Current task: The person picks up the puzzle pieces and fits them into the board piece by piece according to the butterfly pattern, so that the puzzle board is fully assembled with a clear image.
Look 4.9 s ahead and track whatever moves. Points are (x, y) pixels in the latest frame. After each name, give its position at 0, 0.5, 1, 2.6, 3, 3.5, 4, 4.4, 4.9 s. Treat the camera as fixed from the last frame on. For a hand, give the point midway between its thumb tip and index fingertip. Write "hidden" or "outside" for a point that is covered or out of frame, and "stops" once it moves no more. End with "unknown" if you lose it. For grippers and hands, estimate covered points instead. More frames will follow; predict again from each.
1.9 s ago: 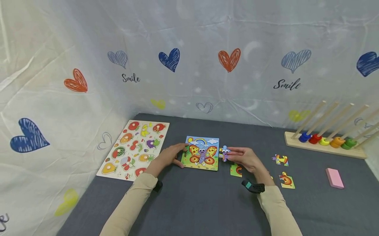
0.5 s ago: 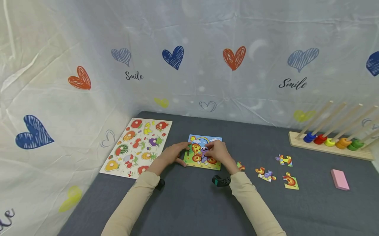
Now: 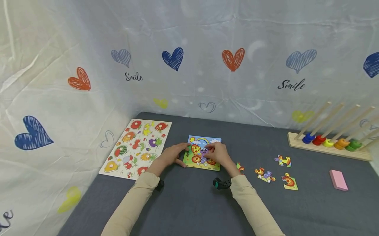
yellow butterfly wing puzzle piece: (284, 161) (284, 161) (284, 161) (284, 160) (269, 157) (243, 153) (221, 152) (214, 152) (212, 152)
right hand: (203, 152) (204, 151) (243, 151) (288, 161) (275, 158) (245, 154) (223, 151) (215, 152) (214, 152)

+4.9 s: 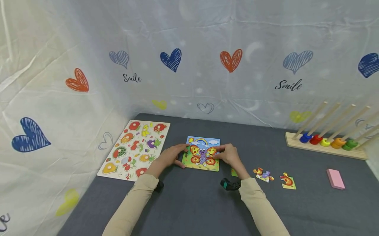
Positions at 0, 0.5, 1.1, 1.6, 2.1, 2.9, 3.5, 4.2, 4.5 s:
green corner puzzle piece with orange wing: (234, 172) (234, 172) (234, 172) (234, 172) (238, 170) (236, 169) (226, 170) (201, 162) (193, 161)
right hand: (213, 152) (212, 151) (212, 152) (229, 154) (241, 168) (238, 170) (229, 168) (203, 161) (194, 160)

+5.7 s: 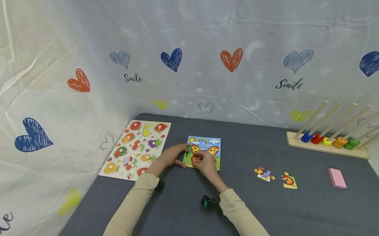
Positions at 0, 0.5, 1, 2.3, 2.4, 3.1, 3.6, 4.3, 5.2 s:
purple butterfly body puzzle piece: (265, 174) (265, 174) (265, 174) (260, 173) (258, 172) (258, 167) (249, 164) (225, 161) (205, 159)
right hand: (191, 159) (189, 159) (205, 154) (260, 173) (257, 172) (260, 169) (252, 164) (228, 161) (203, 160)

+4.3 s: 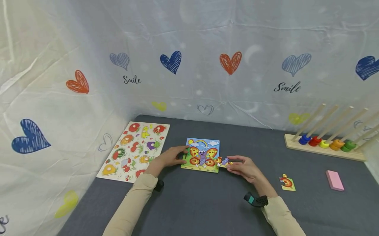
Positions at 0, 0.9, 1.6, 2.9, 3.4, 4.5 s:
purple butterfly body puzzle piece: (224, 163) (204, 161) (201, 161) stops
orange wing corner puzzle piece: (287, 183) (287, 183) (287, 183) (287, 183) (287, 183) (281, 177)
right hand: (227, 162) (202, 161) (201, 162) (248, 166) (284, 173) (283, 179)

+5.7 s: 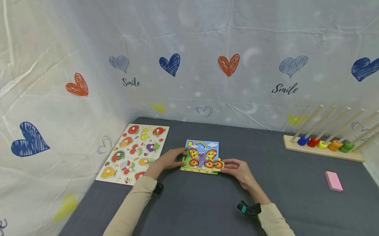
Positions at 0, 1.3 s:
orange wing corner puzzle piece: (217, 165) (210, 165)
right hand: (221, 166) (209, 165)

